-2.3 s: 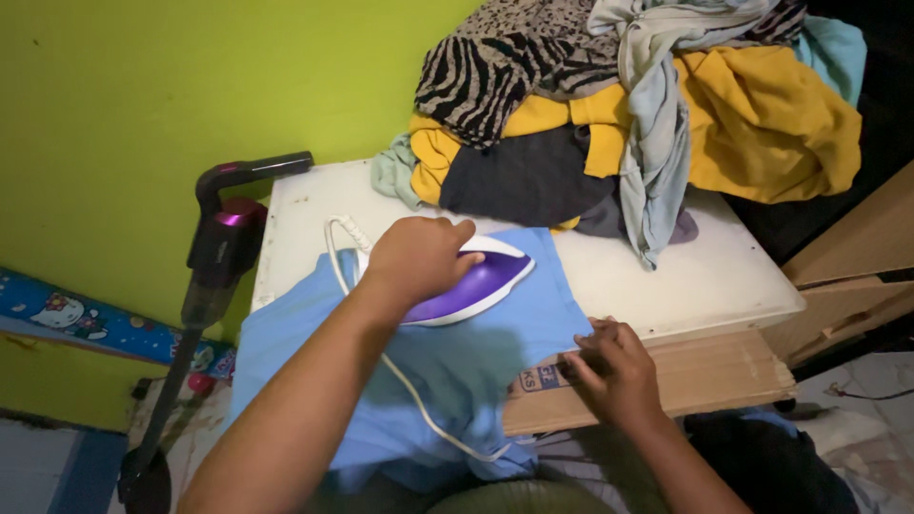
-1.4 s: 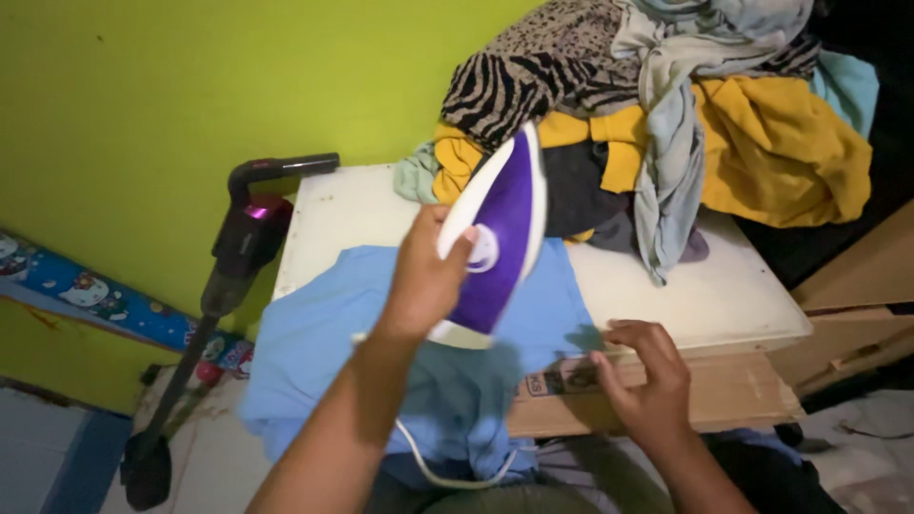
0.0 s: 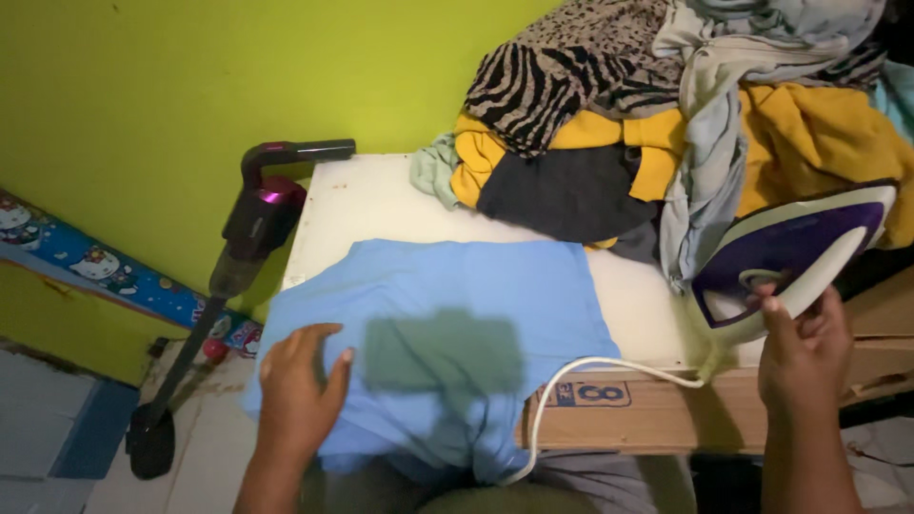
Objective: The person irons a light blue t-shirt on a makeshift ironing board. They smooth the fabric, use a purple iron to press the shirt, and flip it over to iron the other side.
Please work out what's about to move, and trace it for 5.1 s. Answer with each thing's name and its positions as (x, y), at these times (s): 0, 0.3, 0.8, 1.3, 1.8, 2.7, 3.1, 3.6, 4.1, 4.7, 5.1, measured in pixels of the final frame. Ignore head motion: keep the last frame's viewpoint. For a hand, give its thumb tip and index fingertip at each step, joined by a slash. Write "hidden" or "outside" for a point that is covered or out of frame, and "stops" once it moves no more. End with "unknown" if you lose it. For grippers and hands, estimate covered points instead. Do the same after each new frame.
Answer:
purple and white iron: (788, 264) (741, 272) (741, 272) (741, 272) (741, 272) (741, 272) (741, 272) (741, 272) (785, 269) (816, 326) (476, 310)
light blue t-shirt: (436, 343) (436, 343) (436, 343) (422, 347) (463, 344) (476, 344) (476, 339) (470, 356) stops
left hand: (346, 354)/(335, 328) (333, 370)/(320, 345) (357, 379)/(344, 350) (375, 372)/(358, 338) (459, 386)/(448, 341) (390, 300)/(370, 256) (390, 296)/(370, 253) (394, 297)/(373, 254) (394, 297)/(375, 254) (394, 296)/(374, 253) (334, 284)/(318, 267)
right hand: (767, 301)/(790, 279) (754, 329)/(799, 311) (544, 485)/(524, 452) (418, 317)/(416, 279) (499, 300)/(521, 268) (533, 305)/(530, 284) (542, 456)/(542, 447) (699, 357)/(737, 345) (793, 281)/(786, 288) (690, 334)/(726, 321) (441, 306)/(485, 278)

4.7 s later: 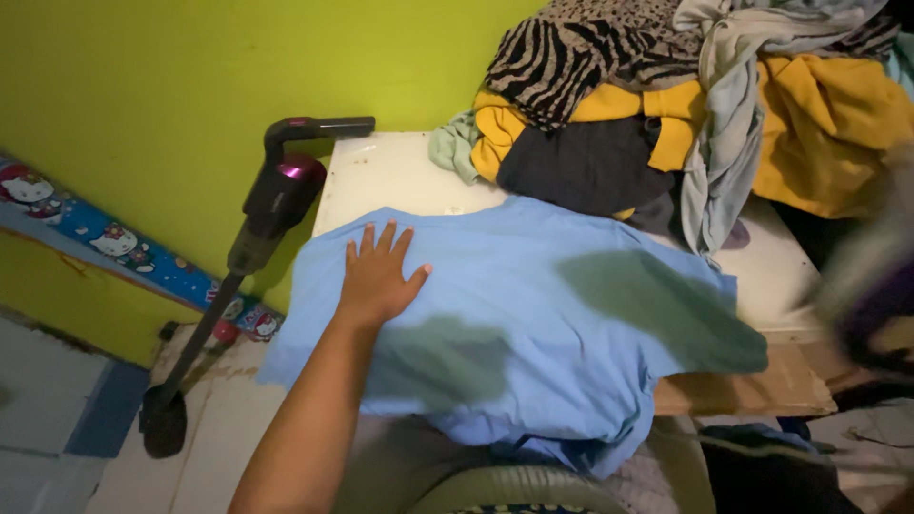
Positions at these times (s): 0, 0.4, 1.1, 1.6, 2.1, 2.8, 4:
purple and white iron: (874, 278) (515, 278) (458, 275) (458, 275) (458, 275) (501, 258) (450, 292)
light blue t-shirt: (507, 321) (507, 321) (507, 321) (530, 331) (545, 327) (449, 334) (449, 334)
left hand: (427, 270)/(406, 228) (373, 255)/(357, 238) (318, 316)/(319, 296) (356, 265)/(367, 239) (370, 251)/(377, 224) (377, 346)/(321, 286) (376, 361)/(308, 284)
right hand: (740, 292)/(773, 282) (485, 270)/(527, 244) (523, 169)/(522, 168) (577, 258)/(593, 218) (616, 252)/(620, 228) (453, 253)/(497, 230) (406, 300)/(432, 262)

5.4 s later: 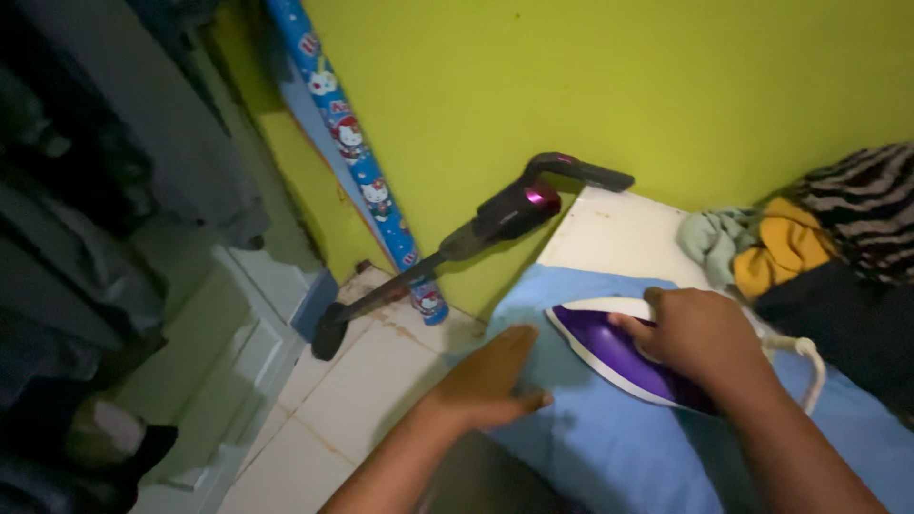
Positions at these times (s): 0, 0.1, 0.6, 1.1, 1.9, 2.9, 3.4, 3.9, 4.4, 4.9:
purple and white iron: (650, 353) (651, 346) (659, 344) (655, 335) (676, 351) (666, 376) (659, 367) (671, 391) (744, 419) (662, 357)
left hand: (545, 400)/(527, 329) (552, 399)/(533, 328) (558, 380)/(527, 311) (570, 373)/(543, 301) (575, 372)/(547, 300) (519, 326)/(542, 302) (520, 307)/(542, 302) (533, 327)/(542, 299) (558, 343)/(560, 294) (569, 362)/(547, 289)
right hand: (615, 321)/(657, 320) (612, 318)/(655, 317) (611, 312)/(657, 319) (610, 295)/(657, 306) (627, 308)/(674, 321) (611, 348)/(654, 338) (591, 342)/(647, 333) (605, 366)/(659, 356) (664, 381)/(728, 386) (605, 312)/(660, 326)

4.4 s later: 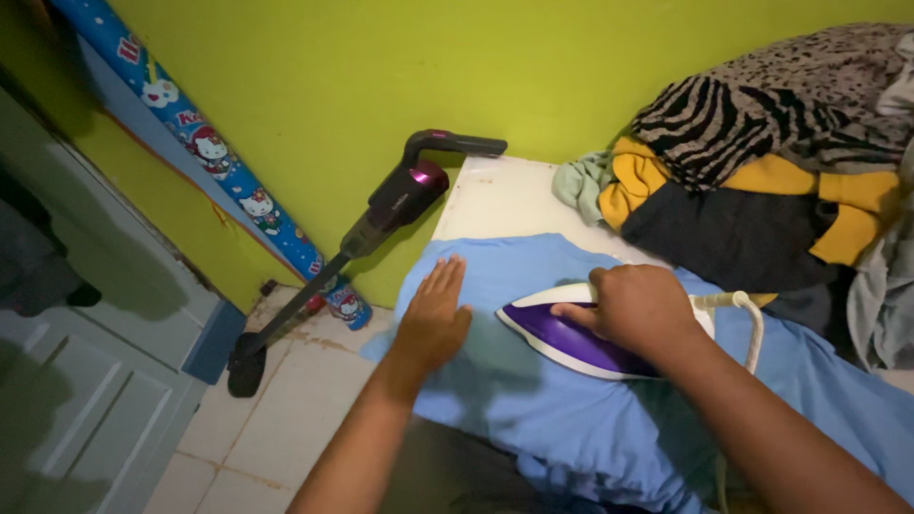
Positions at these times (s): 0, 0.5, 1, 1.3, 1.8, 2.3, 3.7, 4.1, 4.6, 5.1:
purple and white iron: (603, 328) (537, 295) (546, 284) (549, 302) (540, 323) (532, 319) (690, 308) (688, 378) (697, 370) (693, 363)
left hand: (465, 308)/(457, 262) (480, 323)/(443, 261) (474, 321)/(451, 268) (455, 291)/(453, 273) (428, 268)/(443, 259) (437, 273)/(443, 259) (452, 284)/(465, 249) (540, 333)/(544, 289) (551, 342)/(543, 288) (555, 342)/(546, 286)
right hand: (558, 315)/(609, 303) (497, 269)/(547, 268) (507, 250)/(554, 253) (506, 292)/(552, 277) (506, 324)/(541, 293) (490, 318)/(532, 293) (656, 275)/(713, 279) (649, 364)/(692, 339) (663, 358)/(706, 339) (659, 347)/(712, 335)

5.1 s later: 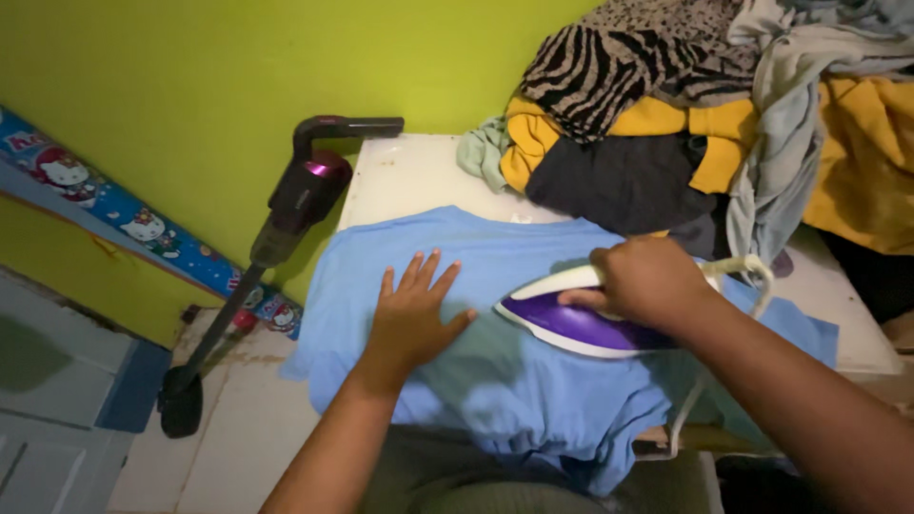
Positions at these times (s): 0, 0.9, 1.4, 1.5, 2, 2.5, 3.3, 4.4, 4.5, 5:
purple and white iron: (600, 311) (680, 281) (589, 307) (586, 283) (604, 282) (645, 302) (668, 285) (425, 286) (422, 292) (439, 283)
left hand: (473, 317)/(455, 263) (471, 318)/(455, 264) (455, 307)/(448, 262) (449, 306)/(442, 262) (445, 308)/(437, 263) (445, 308)/(439, 262) (448, 309)/(442, 261) (322, 289)/(298, 252) (324, 290)/(297, 251) (349, 296)/(324, 263)
right hand: (567, 303)/(613, 280) (637, 245)/(700, 253) (545, 296)/(596, 276) (540, 272)/(592, 259) (560, 275)/(608, 258) (602, 289)/(652, 273) (627, 255)/(687, 264) (378, 281)/(431, 261) (380, 292)/(427, 266) (396, 284)/(442, 259)

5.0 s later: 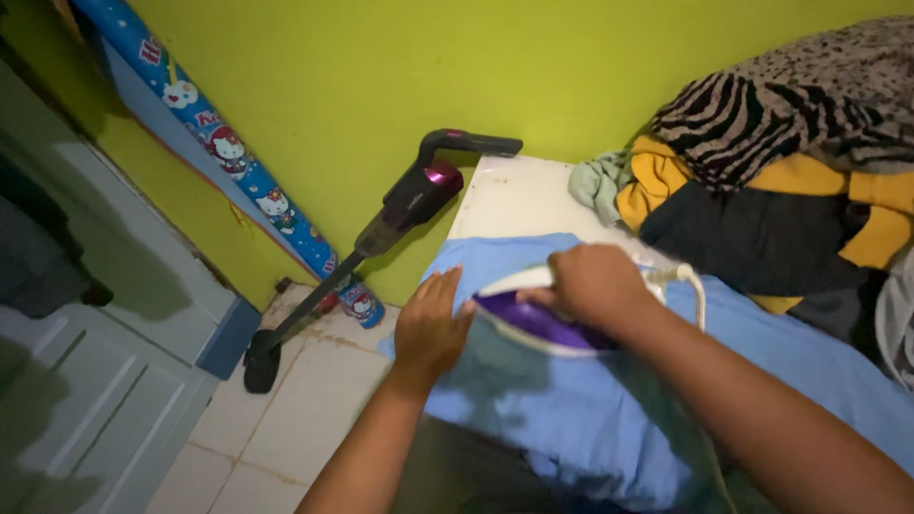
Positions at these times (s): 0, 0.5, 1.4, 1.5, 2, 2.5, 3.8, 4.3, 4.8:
purple and white iron: (563, 308) (559, 272) (558, 294) (563, 309) (576, 322) (569, 322) (550, 296) (570, 320) (614, 325)
left hand: (473, 301)/(457, 266) (478, 318)/(468, 278) (459, 318)/(464, 280) (452, 317)/(464, 278) (448, 317)/(462, 279) (438, 318)/(454, 280) (437, 318)/(450, 279) (433, 321)/(444, 279) (435, 318)/(441, 278)
right hand: (522, 300)/(568, 285) (515, 245)/(565, 245) (517, 277)/(568, 270) (525, 298)/(571, 283) (532, 315)/(569, 296) (527, 322)/(559, 299) (507, 270)/(548, 268) (530, 299)/(577, 295) (573, 294)/(627, 296)

